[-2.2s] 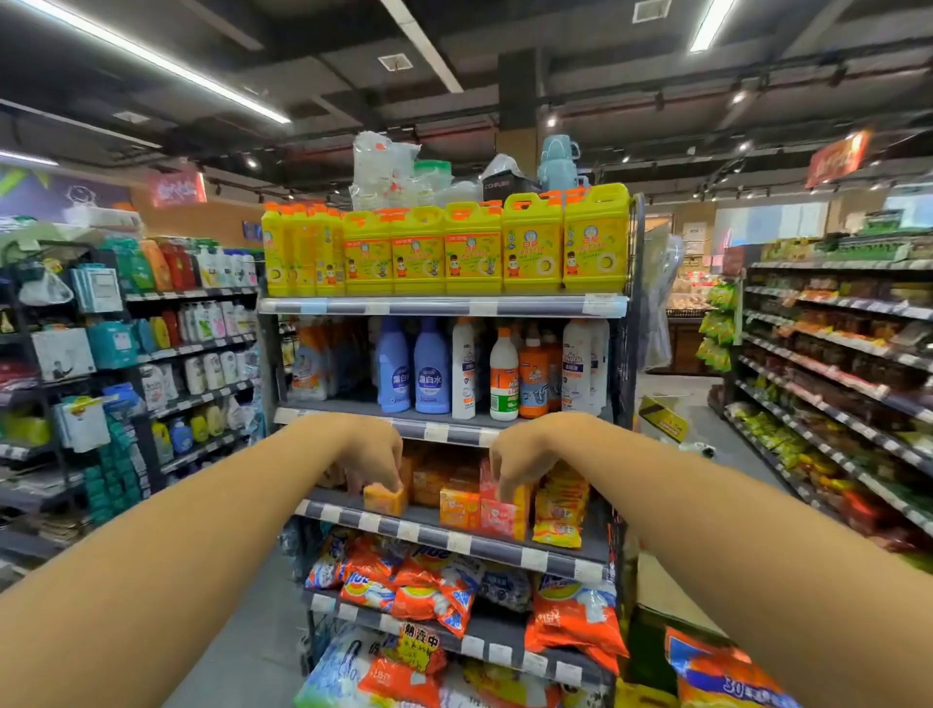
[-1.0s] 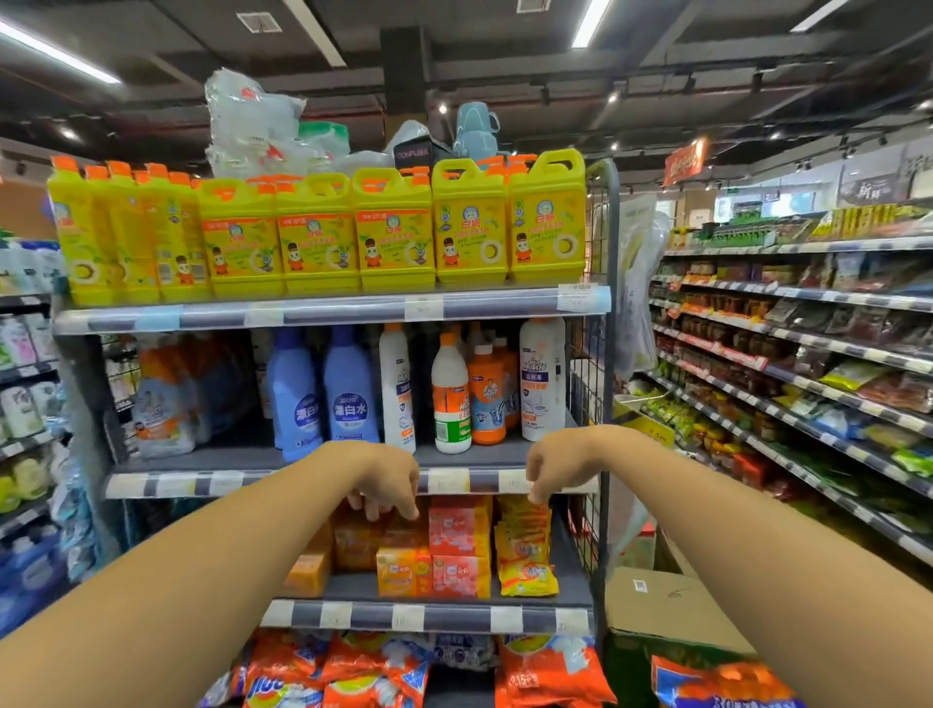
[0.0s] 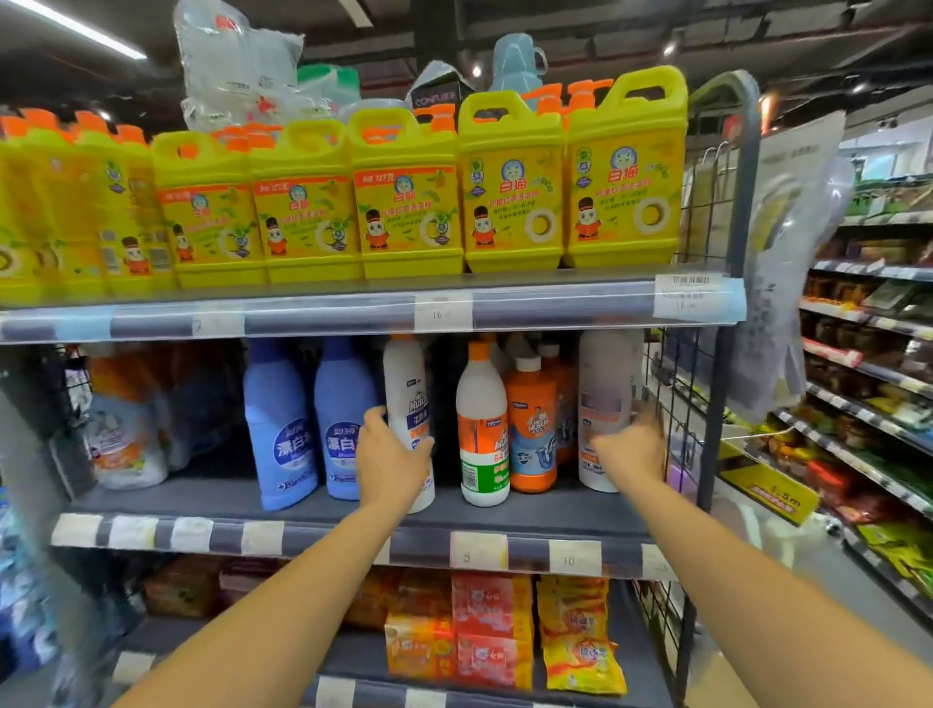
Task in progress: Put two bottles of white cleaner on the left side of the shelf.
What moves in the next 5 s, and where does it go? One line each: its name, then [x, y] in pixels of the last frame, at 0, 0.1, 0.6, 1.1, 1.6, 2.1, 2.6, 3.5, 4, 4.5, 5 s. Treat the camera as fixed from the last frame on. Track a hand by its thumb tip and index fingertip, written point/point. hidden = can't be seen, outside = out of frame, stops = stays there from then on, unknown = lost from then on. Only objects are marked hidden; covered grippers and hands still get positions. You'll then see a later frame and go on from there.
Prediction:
white Mr Muscle cleaner bottle: [408, 419] [408, 416] [409, 407] [424, 429] [396, 521] [112, 610] outside [33, 513] [49, 489] [69, 489] [121, 466]
white Mr Muscle cleaner bottle: [606, 406] [608, 405] [602, 407] [603, 421] [532, 540] [149, 665] outside [113, 421] [169, 399] [181, 395] [147, 356]
left hand: [429, 437]/[390, 416] [425, 434]/[392, 417] [433, 445]/[403, 437] [444, 434]/[423, 429] [422, 542]/[416, 523] [126, 663]/[135, 609] [29, 660]/[21, 622] [56, 537]/[52, 503] [65, 513]/[72, 478] [99, 506]/[86, 474] [132, 478]/[139, 452]
right hand: [580, 431]/[615, 410] [581, 428]/[614, 410] [578, 432]/[605, 414] [580, 430]/[594, 422] [516, 541]/[524, 521] [238, 647]/[276, 592] [120, 612]/[153, 580] [166, 435]/[186, 427] [213, 417]/[230, 400] [227, 439]/[252, 420] [228, 452]/[242, 451]

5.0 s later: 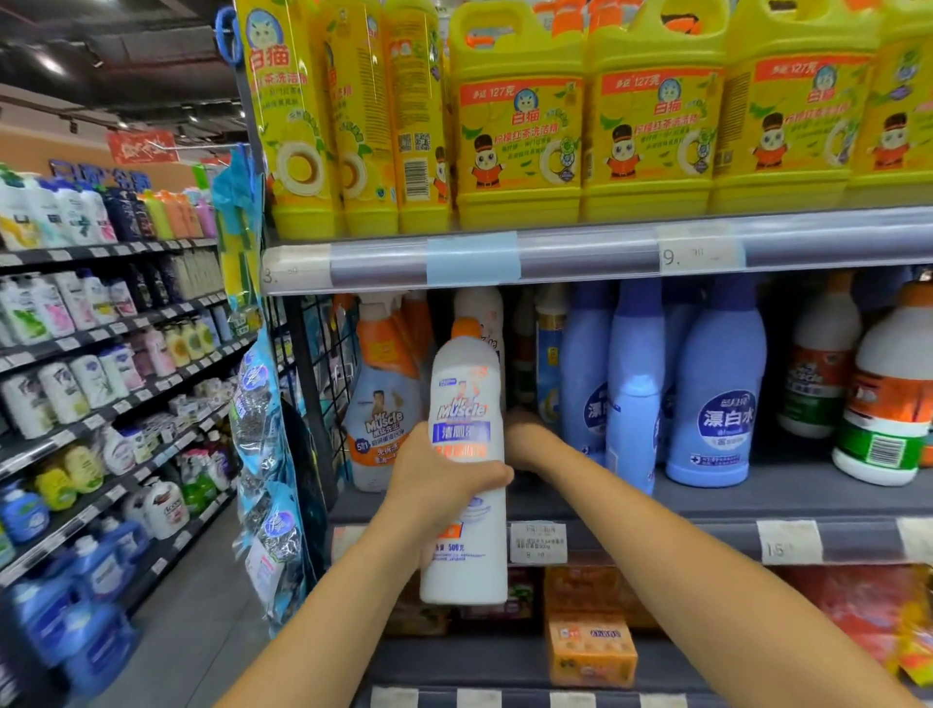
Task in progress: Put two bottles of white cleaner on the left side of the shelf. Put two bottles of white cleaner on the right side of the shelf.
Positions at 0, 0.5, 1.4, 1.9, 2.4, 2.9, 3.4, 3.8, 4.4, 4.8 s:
white Mr Muscle cleaner bottle: [466, 461] [481, 388] [485, 370] stops
left hand: [509, 476]/[469, 441] [517, 397]/[474, 379] [521, 436]/[467, 416] [511, 435]/[472, 415] [505, 442]/[476, 419] [518, 476]/[476, 441] [908, 608]/[847, 546] outside outside outside
right hand: [493, 437]/[497, 436] [536, 552]/[552, 511] [532, 560]/[552, 504] [532, 560]/[553, 506] [527, 561]/[550, 504] [549, 550]/[553, 490] outside outside outside outside

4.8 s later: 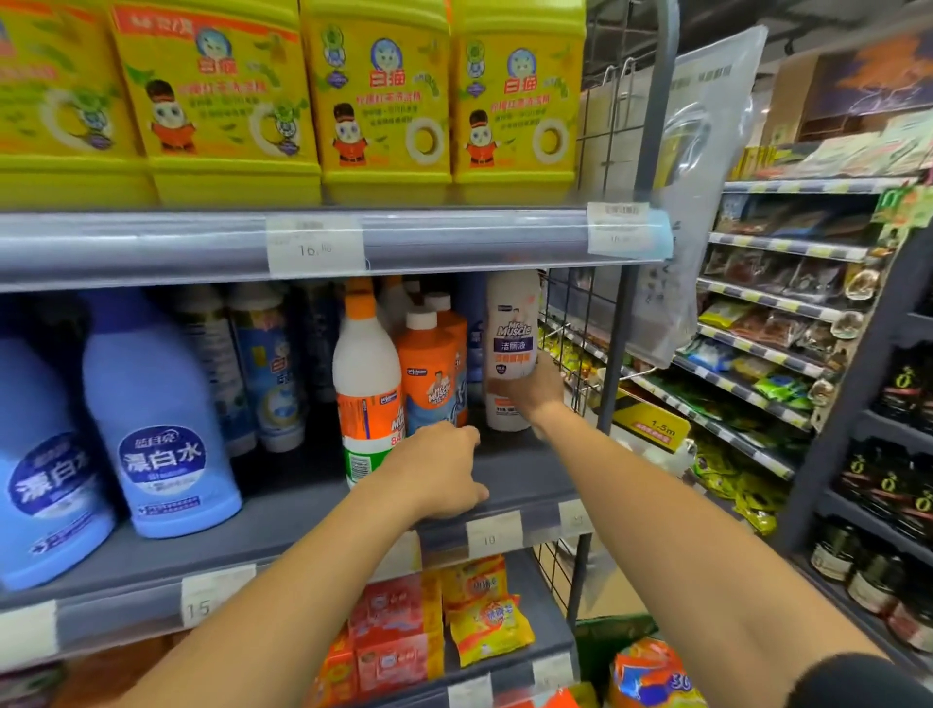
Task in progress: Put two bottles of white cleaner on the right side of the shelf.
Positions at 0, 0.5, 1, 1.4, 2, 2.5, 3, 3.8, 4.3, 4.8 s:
white Mr Muscle cleaner bottle: [512, 347] [532, 364] [668, 488] [712, 495] [676, 497] [714, 514] [788, 617] hidden outside outside
white Mr Muscle cleaner bottle: hidden hidden [512, 332] [506, 332] [521, 341] [557, 379] [588, 649] hidden hidden outside
left hand: [485, 487]/[475, 437] [477, 430]/[483, 409] [527, 370]/[503, 364] [540, 363]/[476, 340] [551, 369]/[525, 359] [598, 422]/[560, 406] [638, 703]/[582, 667] unknown
right hand: [482, 382]/[502, 362] [504, 396]/[517, 371] [627, 531]/[643, 476] [659, 534]/[692, 487] [632, 546]/[646, 493] [674, 582]/[669, 512] outside/[717, 617] unknown

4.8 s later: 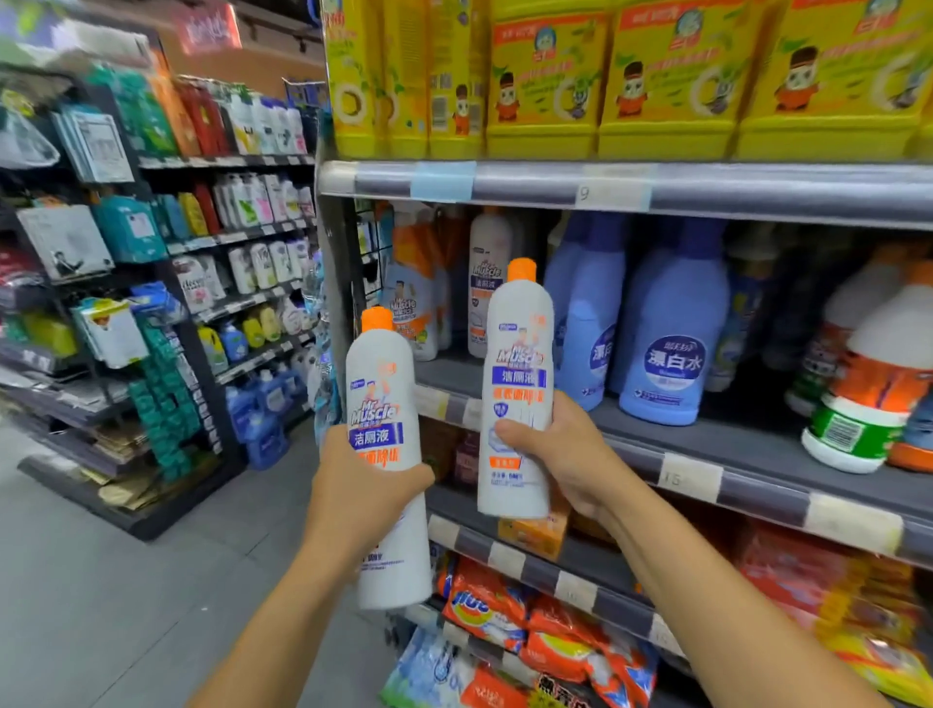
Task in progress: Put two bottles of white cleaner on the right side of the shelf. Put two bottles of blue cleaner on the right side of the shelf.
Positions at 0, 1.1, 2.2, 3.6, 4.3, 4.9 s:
white Mr Muscle cleaner bottle: [516, 391] [482, 295] hidden [495, 294] stops
white Mr Muscle cleaner bottle: [386, 458] [392, 365] [468, 303] [472, 299] [471, 319] [471, 319]
left hand: [427, 471]/[379, 442] [418, 372]/[389, 347] [489, 314]/[457, 288] [482, 350]/[436, 316] [599, 395]/[568, 366] [621, 378]/[574, 337]
right hand: [494, 430]/[500, 401] [462, 329]/[487, 305] [486, 415]/[506, 391] [533, 424]/[541, 383] [659, 397]/[706, 368] [613, 375]/[699, 358]

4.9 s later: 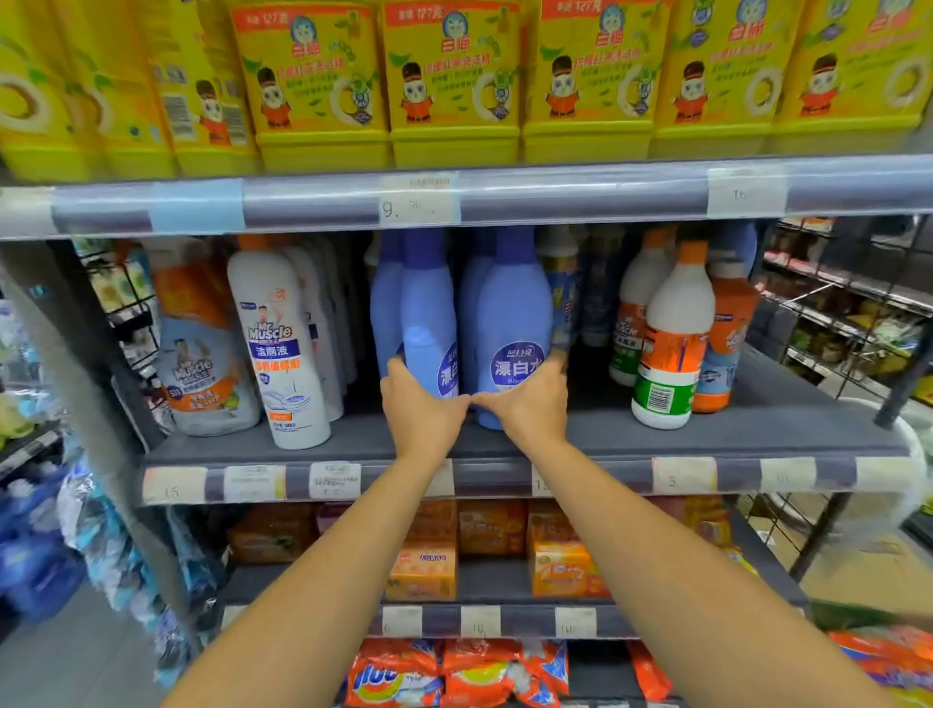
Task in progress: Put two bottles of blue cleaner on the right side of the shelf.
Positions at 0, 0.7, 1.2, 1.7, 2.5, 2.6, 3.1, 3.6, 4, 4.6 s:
blue bleach bottle: [429, 330] [452, 344] [593, 424] [846, 499] [857, 432] [851, 428] [865, 414] [865, 402] [915, 378] [894, 330]
blue bleach bottle: [513, 330] [538, 334] [707, 404] outside [799, 312] [786, 309] [757, 297] [748, 296] [752, 297] hidden
left hand: [474, 396]/[417, 363] [486, 390]/[451, 357] [630, 511]/[575, 455] [881, 597]/[786, 532] [886, 523]/[785, 466] [880, 522]/[783, 463] [872, 511]/[811, 450] [882, 496]/[795, 439] [921, 472]/[833, 421] [878, 389]/[853, 363]
right hand: [465, 394]/[538, 356] [488, 379]/[554, 353] [661, 492]/[718, 432] outside [762, 358]/[811, 326] [751, 354]/[801, 324] [724, 333]/[770, 309] [717, 331]/[763, 305] [744, 338]/[755, 333] [873, 473]/[858, 434]

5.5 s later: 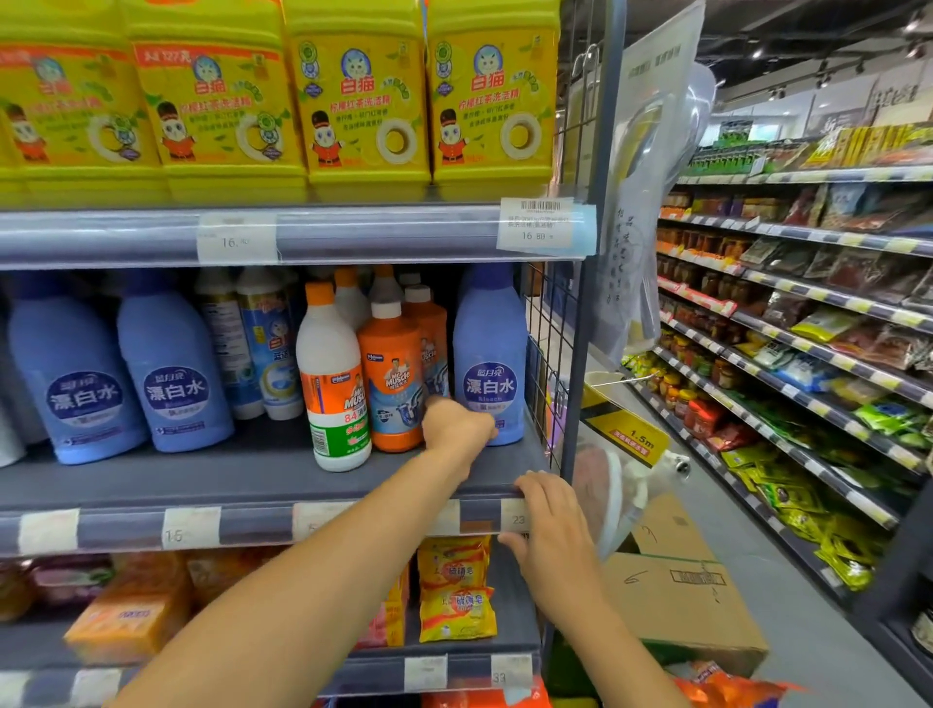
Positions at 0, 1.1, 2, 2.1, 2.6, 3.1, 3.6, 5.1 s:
blue bleach bottle: [76, 372] [76, 372] [76, 372] [76, 372] [76, 372] [72, 368] [93, 368] [165, 510]
blue bleach bottle: [172, 363] [172, 363] [172, 363] [172, 363] [172, 363] [175, 362] [185, 361] [332, 490]
left hand: [495, 428]/[456, 409] [522, 391]/[457, 370] [205, 565]/[207, 521] [139, 572]/[146, 526] outside [85, 412]/[49, 400] [108, 409]/[90, 393] [191, 546]/[188, 530]
right hand: [501, 532]/[512, 479] [502, 538]/[513, 486] [321, 525]/[332, 477] [257, 540]/[274, 489] [132, 463]/[175, 411] [133, 396]/[235, 366] [139, 411]/[237, 377] [264, 569]/[378, 510]

